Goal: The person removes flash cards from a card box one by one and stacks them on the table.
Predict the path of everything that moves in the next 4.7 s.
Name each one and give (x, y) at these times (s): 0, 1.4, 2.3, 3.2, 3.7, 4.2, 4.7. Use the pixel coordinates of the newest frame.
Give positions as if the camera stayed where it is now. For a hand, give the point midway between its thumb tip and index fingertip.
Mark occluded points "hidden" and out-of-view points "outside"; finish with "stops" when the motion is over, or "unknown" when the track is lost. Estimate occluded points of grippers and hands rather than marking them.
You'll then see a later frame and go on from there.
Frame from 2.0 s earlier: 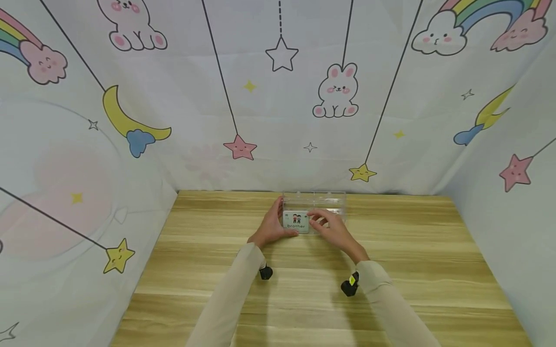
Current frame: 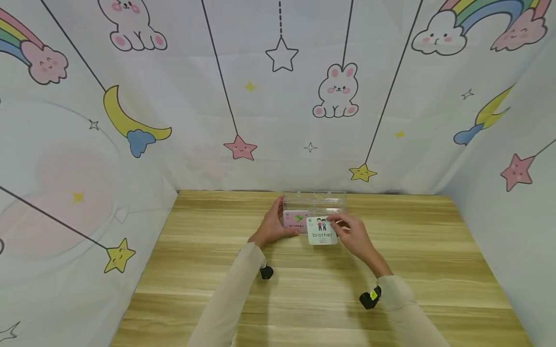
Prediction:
pale green "brother" flash card: (321, 230) (338, 258) stops
right hand: (323, 222) (334, 257) (326, 238) (304, 220) (302, 219) (302, 220) (297, 221)

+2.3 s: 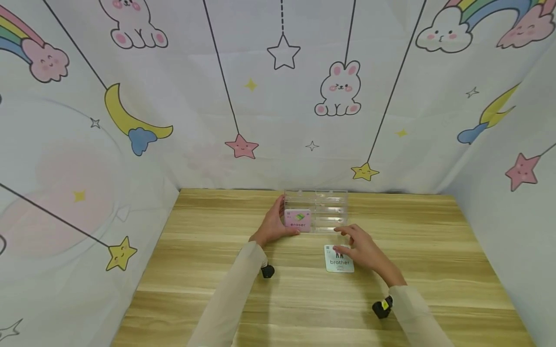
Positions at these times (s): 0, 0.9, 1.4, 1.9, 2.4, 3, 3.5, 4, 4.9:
pink "eraser" flash card: (298, 221) (298, 221) (297, 219) (298, 221) (296, 222) (304, 219) (315, 223) (329, 235) (340, 254)
right hand: (328, 238) (305, 219) (304, 218) (304, 219) (298, 220) (304, 214) (311, 215) (324, 227) (337, 244)

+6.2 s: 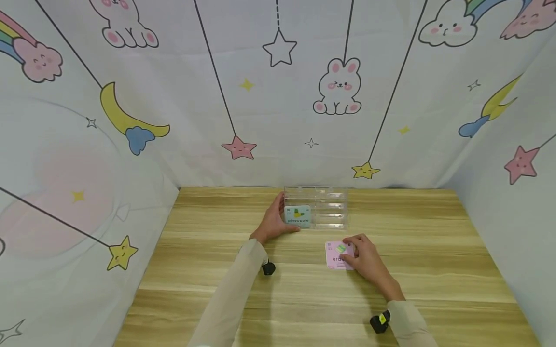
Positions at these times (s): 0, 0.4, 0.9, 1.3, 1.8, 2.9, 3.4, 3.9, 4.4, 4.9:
light teal "pineapple" flash card: (298, 217) (298, 217) (298, 217) (298, 217) (298, 217) (295, 219) (295, 219) (300, 217) (315, 223) (334, 238)
right hand: (336, 247) (335, 247) (324, 231) (309, 219) (303, 217) (303, 218) (296, 219) (301, 214) (312, 215) (331, 230)

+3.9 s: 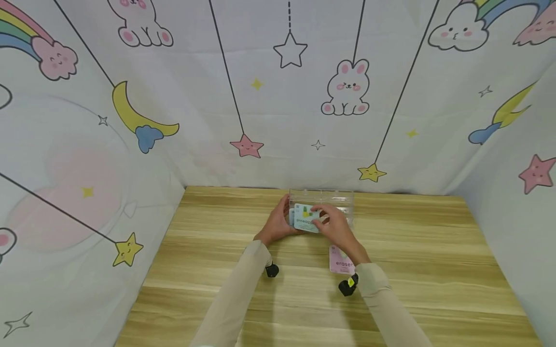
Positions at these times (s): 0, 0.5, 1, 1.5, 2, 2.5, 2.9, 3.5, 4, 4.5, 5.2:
light teal "pineapple" flash card: (307, 218) (321, 224) (340, 239) (344, 255) (345, 257) (344, 258) (346, 258) (344, 259) stops
right hand: (306, 215) (318, 217) (336, 232) (342, 246) (342, 248) (342, 250) (342, 251) (340, 253) (339, 252) (324, 232) (307, 219)

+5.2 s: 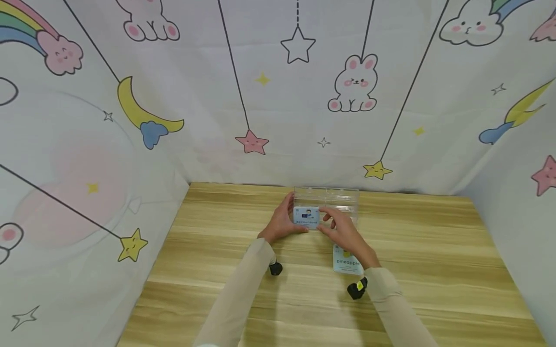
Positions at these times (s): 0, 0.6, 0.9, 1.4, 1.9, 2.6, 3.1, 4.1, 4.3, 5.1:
light blue flash card with person at computer: (307, 217) (307, 217) (307, 218) (306, 219) (307, 215) (322, 218) (337, 229) (348, 255) stops
right hand: (312, 217) (312, 218) (312, 218) (308, 219) (308, 214) (318, 211) (333, 221) (346, 246) stops

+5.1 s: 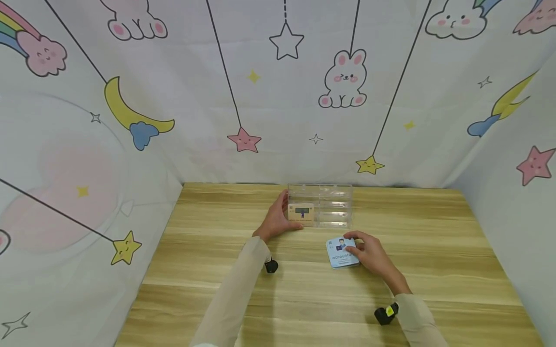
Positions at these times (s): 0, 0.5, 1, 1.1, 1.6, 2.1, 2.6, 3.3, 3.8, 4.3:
right hand: (340, 241) (339, 244) (339, 245) (339, 245) (339, 245) (328, 229) (311, 215) (306, 213) stops

